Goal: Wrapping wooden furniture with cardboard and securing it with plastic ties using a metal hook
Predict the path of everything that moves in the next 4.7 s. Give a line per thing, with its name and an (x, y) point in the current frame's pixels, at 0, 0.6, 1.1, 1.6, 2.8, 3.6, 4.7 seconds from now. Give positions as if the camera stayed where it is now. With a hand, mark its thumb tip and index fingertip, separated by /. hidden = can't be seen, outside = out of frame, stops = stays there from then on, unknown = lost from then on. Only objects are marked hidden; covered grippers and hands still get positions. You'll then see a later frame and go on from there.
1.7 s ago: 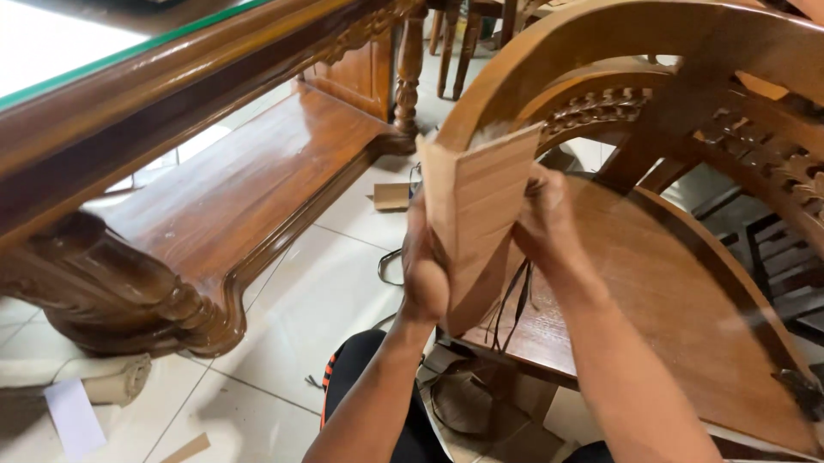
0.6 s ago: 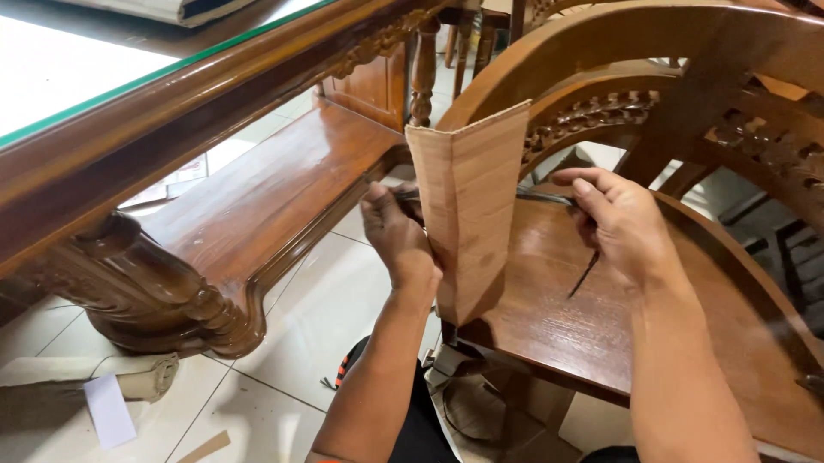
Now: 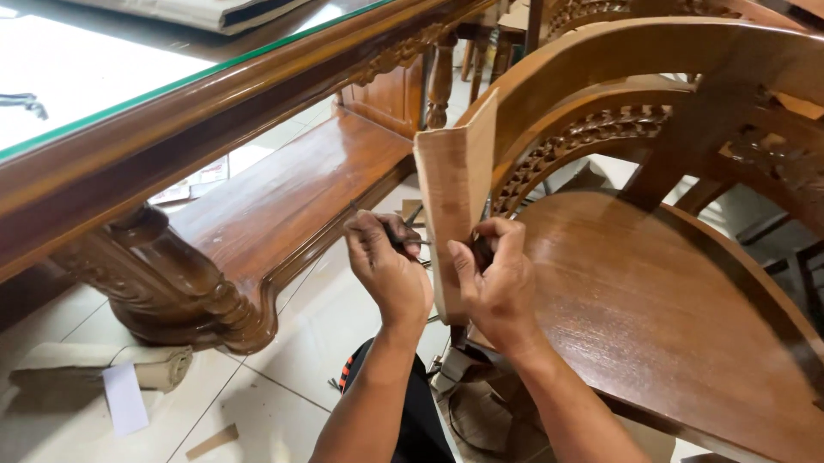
folded brown cardboard piece: (456, 206) (463, 204) (460, 209) (462, 204) (458, 211) (462, 211) (470, 214)
black plastic tie string: (444, 244) (439, 252) (423, 252) (446, 250) (471, 250) (487, 249) (517, 224)
left hand: (363, 214)/(379, 226) (432, 258)/(431, 254) (417, 276)/(415, 276) (459, 289)/(461, 285) (452, 248)/(455, 252) (469, 257)/(473, 241) (440, 234)/(443, 231)
right hand: (453, 244)/(484, 229) (456, 240)/(483, 225) (450, 245)/(479, 228) (456, 252)/(453, 231) (477, 314)/(478, 300) (497, 305)/(506, 288) (586, 274)/(574, 275)

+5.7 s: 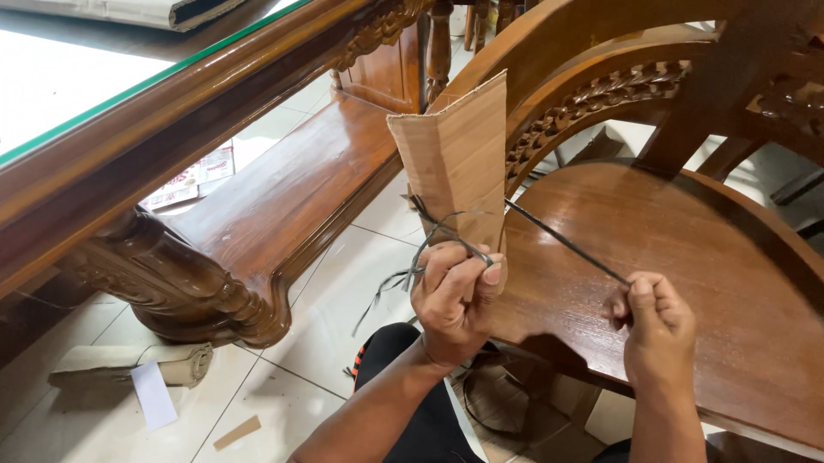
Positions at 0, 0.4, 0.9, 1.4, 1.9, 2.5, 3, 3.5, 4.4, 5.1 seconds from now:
folded brown cardboard piece: (458, 186) (460, 200) (460, 200) (460, 200) (464, 203) (466, 209) (458, 207) (443, 206) (446, 208) (432, 220)
black plastic tie string: (510, 208) (496, 252) (489, 265) (495, 257) (484, 278) (508, 293) (472, 300) (459, 304) (448, 308) (454, 307)
left hand: (493, 268)/(491, 265) (532, 290)/(531, 292) (555, 304)/(553, 312) (554, 370)/(557, 371) (458, 263)/(420, 230) (442, 272)/(438, 244) (447, 268)/(440, 245) (449, 318)/(455, 268) (432, 308)/(451, 266) (472, 328)/(468, 346)
right hand: (637, 282)/(628, 291) (581, 340)/(569, 356) (589, 255)/(545, 259) (514, 262)/(516, 284) (494, 287)/(491, 313) (495, 366)/(476, 359) (449, 395)/(463, 404) (411, 416)/(429, 419) outside (543, 330)/(511, 316)

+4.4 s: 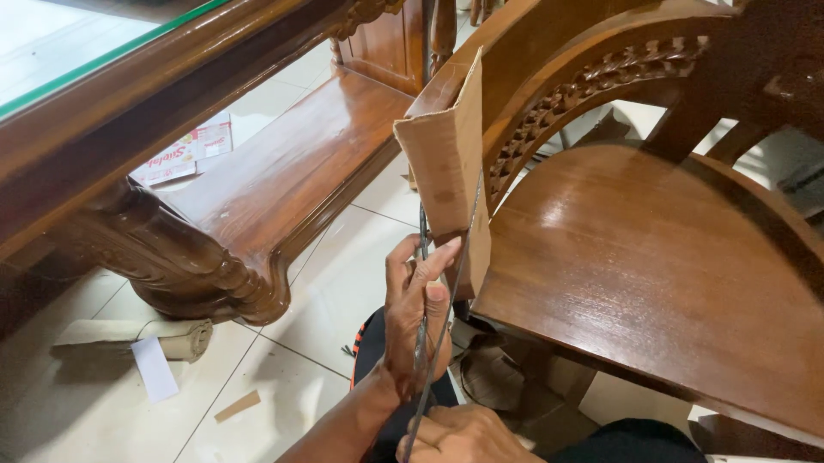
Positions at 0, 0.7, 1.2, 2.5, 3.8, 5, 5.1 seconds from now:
black plastic tie string: (448, 289) (455, 288) (460, 248) (452, 253) (457, 280) (446, 221) (442, 223)
left hand: (432, 288)/(453, 246) (473, 310)/(468, 329) (459, 310)/(456, 283) (437, 260)/(441, 248) (457, 282)/(470, 288) (348, 175)/(359, 201) (365, 174)/(378, 201)
right hand: (401, 455)/(414, 461) (547, 313)/(514, 298) (471, 257)/(465, 260) (490, 282)/(473, 274) (639, 284)/(653, 233) (514, 252)/(501, 265) (503, 273)/(489, 284)

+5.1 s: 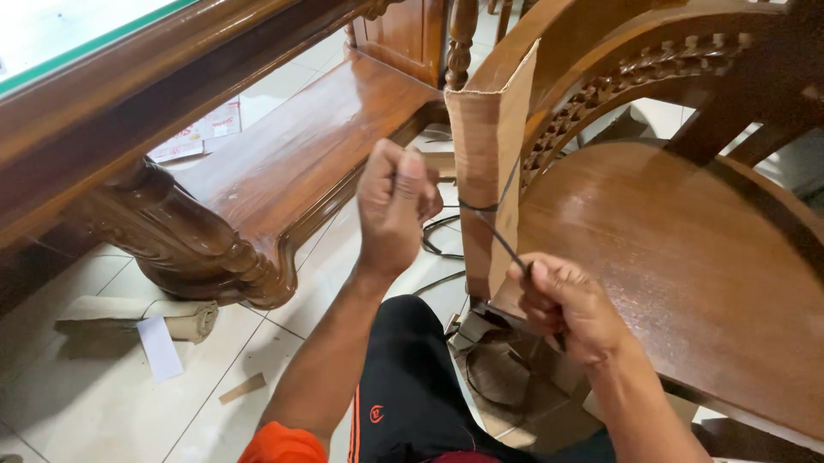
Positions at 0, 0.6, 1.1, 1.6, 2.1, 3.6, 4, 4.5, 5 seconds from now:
black plastic tie string: (480, 211) (497, 207) (496, 210) (488, 215) (489, 211) (471, 208) (465, 206) (462, 214) (484, 208)
left hand: (409, 155)/(420, 184) (480, 197)/(463, 201) (500, 215)/(459, 224) (486, 214)/(484, 223) (488, 214)/(483, 228) (454, 230)/(463, 226) (440, 226)/(443, 217) (450, 233)/(434, 224) (439, 241)/(432, 235)
right hand: (535, 265)/(519, 276) (572, 246)/(546, 253) (544, 282)/(521, 285) (515, 288)/(499, 295) (489, 238)/(509, 229) (484, 248)/(456, 216) (469, 233)/(459, 200) (460, 232)/(463, 216) (530, 192)/(524, 198)

